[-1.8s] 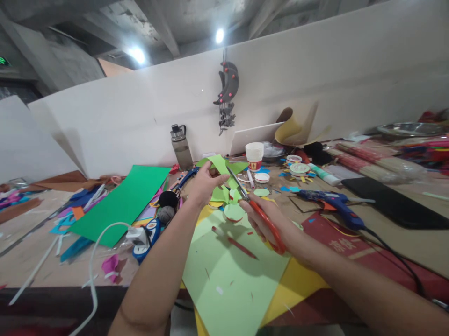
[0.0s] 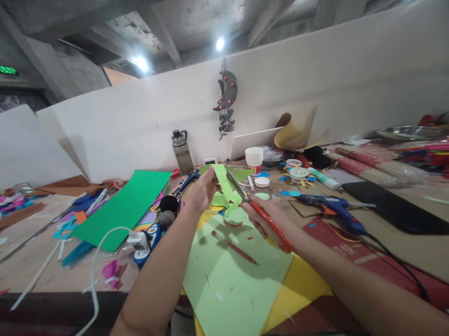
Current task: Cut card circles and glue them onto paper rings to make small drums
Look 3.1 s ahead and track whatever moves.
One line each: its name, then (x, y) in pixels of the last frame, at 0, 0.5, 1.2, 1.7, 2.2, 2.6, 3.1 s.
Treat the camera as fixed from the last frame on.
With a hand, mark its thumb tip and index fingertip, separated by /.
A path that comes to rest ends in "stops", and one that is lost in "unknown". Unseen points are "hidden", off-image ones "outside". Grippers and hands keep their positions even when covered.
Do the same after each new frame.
light green card piece: (223, 179) (215, 173) (225, 175) (219, 171) (210, 169) (216, 171) (217, 172)
left hand: (219, 167)/(225, 168) (216, 174)/(215, 172) (228, 176)/(222, 168) (221, 169)/(205, 158) (209, 165)/(194, 156) (218, 168)/(202, 157) (217, 168)/(202, 159)

